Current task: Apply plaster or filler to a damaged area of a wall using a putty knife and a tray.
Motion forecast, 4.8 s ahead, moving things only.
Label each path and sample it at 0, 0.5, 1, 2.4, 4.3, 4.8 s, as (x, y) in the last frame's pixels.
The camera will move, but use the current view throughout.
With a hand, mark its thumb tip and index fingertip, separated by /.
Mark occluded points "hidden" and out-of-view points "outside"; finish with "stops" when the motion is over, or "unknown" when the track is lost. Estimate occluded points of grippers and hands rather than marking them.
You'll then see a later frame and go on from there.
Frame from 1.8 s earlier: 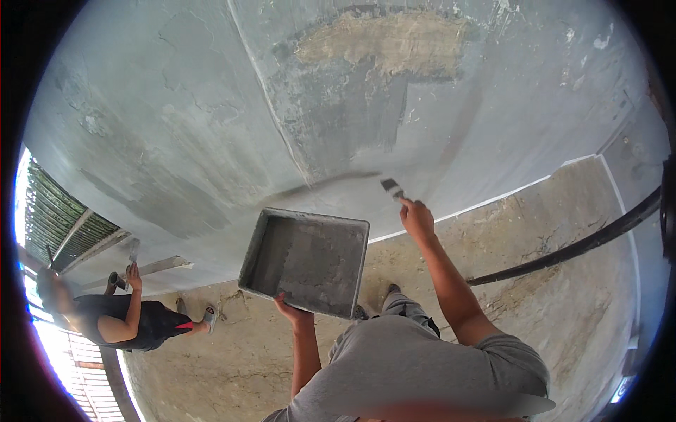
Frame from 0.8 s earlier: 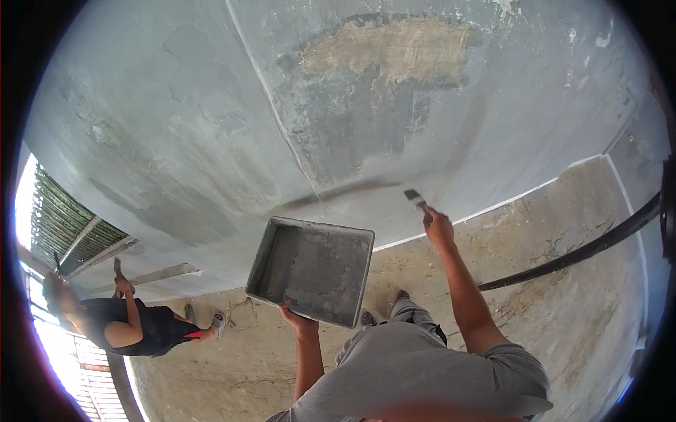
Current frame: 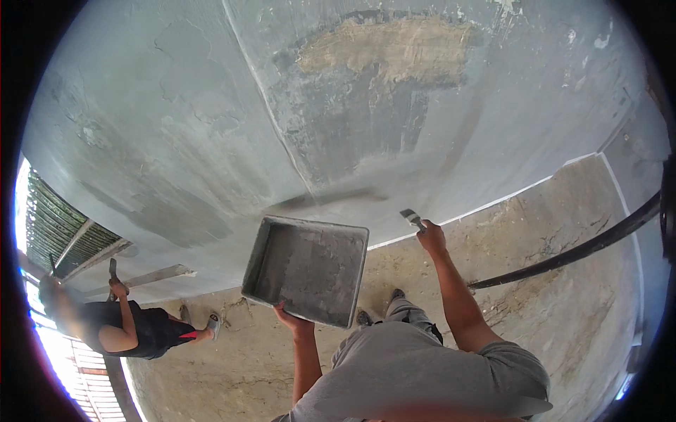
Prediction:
flat plaster-stained brush: (416, 222) (449, 99) (419, 204) (350, 196) (401, 174) (415, 178)
right hand: (420, 229)/(423, 217) (462, 132)/(465, 117) (424, 213)/(427, 206) (374, 205)/(375, 201) (398, 202)/(399, 198) (410, 201)/(416, 191)

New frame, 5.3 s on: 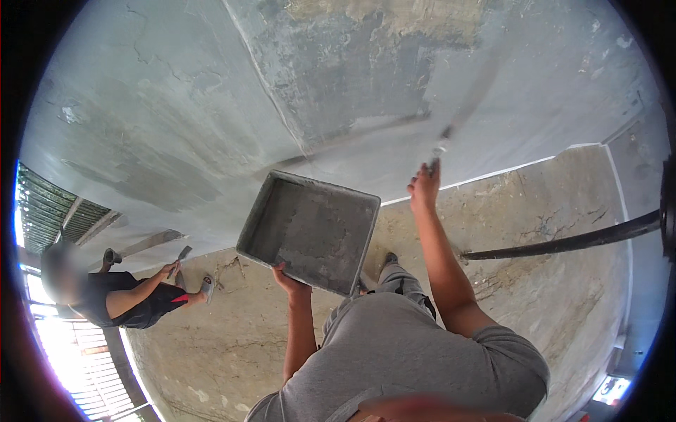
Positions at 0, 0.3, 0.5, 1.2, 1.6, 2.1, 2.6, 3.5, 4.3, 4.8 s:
gray rectangular plastic tray: (309, 232) (308, 233) (309, 233) (297, 251) (294, 252) (301, 244) (304, 239) (308, 238) (315, 234) (324, 232)
flat plaster-stained brush: (439, 150) (340, 179) (444, 155) (370, 146) (376, 121) (378, 171) (386, 174) (397, 147) (447, 105) (423, 146)
left hand: (281, 264)/(285, 245) (282, 263)/(285, 244) (280, 266)/(283, 246) (275, 285)/(275, 266) (271, 287)/(272, 267) (274, 279)/(275, 259) (277, 275)/(279, 256) (282, 269)/(284, 248) (286, 267)/(288, 247) (297, 262)/(299, 243)
right hand: (415, 167)/(426, 157) (361, 192)/(357, 170) (414, 167)/(425, 157) (379, 174)/(383, 174) (380, 148)/(382, 151) (380, 185)/(386, 190) (388, 184)/(393, 186) (405, 166)/(409, 168) (439, 139)/(442, 137) (432, 165)/(437, 168)

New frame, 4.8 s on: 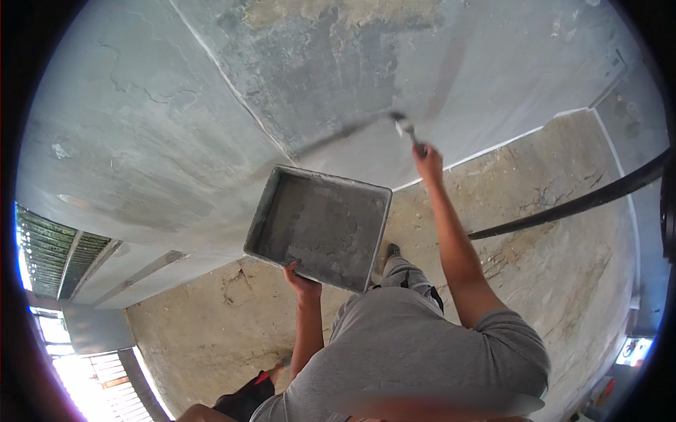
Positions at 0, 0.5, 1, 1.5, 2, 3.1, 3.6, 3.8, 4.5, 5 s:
gray rectangular plastic tray: (319, 228) (330, 221) (325, 221) (328, 215) (330, 218) (330, 215) (354, 221) (376, 231) (428, 279) (417, 276)
flat plaster-stained brush: (408, 131) (408, 145) (434, 35) (428, 144) (332, 207) (337, 206) (362, 215) (372, 238) (422, 282) (422, 290)
left hand: (295, 260)/(297, 242) (302, 258)/(304, 241) (299, 256)/(301, 239) (307, 256)/(308, 240) (314, 256)/(320, 239) (313, 254)/(317, 241) (308, 253)/(320, 232) (322, 261)/(337, 239) (386, 306)/(397, 285) (377, 308)/(387, 289)
right hand: (419, 148)/(425, 150) (413, 155)/(417, 159) (442, 73)/(444, 77) (434, 164)/(439, 164) (356, 213)/(355, 198) (354, 211)/(361, 211) (380, 234)/(383, 223) (383, 262)/(387, 245) (429, 302)/(431, 286) (432, 310)/(433, 297)

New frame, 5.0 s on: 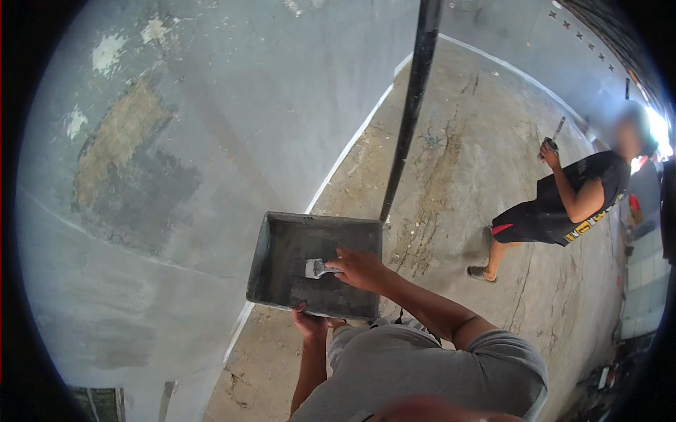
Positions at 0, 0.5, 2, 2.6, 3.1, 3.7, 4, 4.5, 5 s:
gray rectangular plastic tray: (316, 265) (323, 279) (337, 292) stops
flat plaster-stained brush: (317, 269) (329, 280) (332, 290) (333, 276) (328, 284) (334, 282) (343, 291) (336, 301) (340, 323)
left hand: (302, 306)/(304, 289) (313, 319)/(313, 303) (329, 336)/(328, 318) (331, 336)/(331, 319) stops
right hand: (339, 279)/(331, 268) (351, 286)/(344, 276) (359, 293)/(358, 284) (365, 289)/(361, 274) (360, 291)/(347, 281) (365, 285)/(361, 274) (370, 290)/(368, 284) (373, 307)/(362, 293) (368, 326)/(359, 317)

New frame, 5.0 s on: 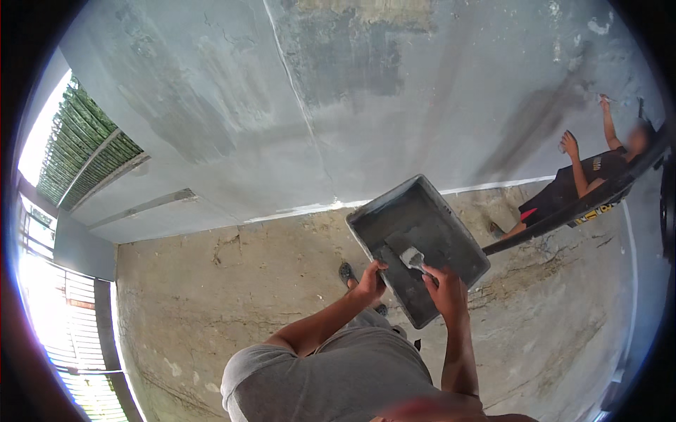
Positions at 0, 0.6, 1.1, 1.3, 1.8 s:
gray rectangular plastic tray: (417, 249) (391, 232) (334, 222) (310, 211) (278, 192)
flat plaster-stained brush: (414, 258) (444, 224) (416, 64) outside outside
left hand: (382, 266)/(391, 259) (359, 254)/(364, 249) (309, 250)/(316, 242) (289, 242)/(295, 231) (257, 222)/(264, 210)
right hand: (427, 278)/(427, 267) (463, 252)/(463, 232) (441, 86)/(438, 66) outside outside

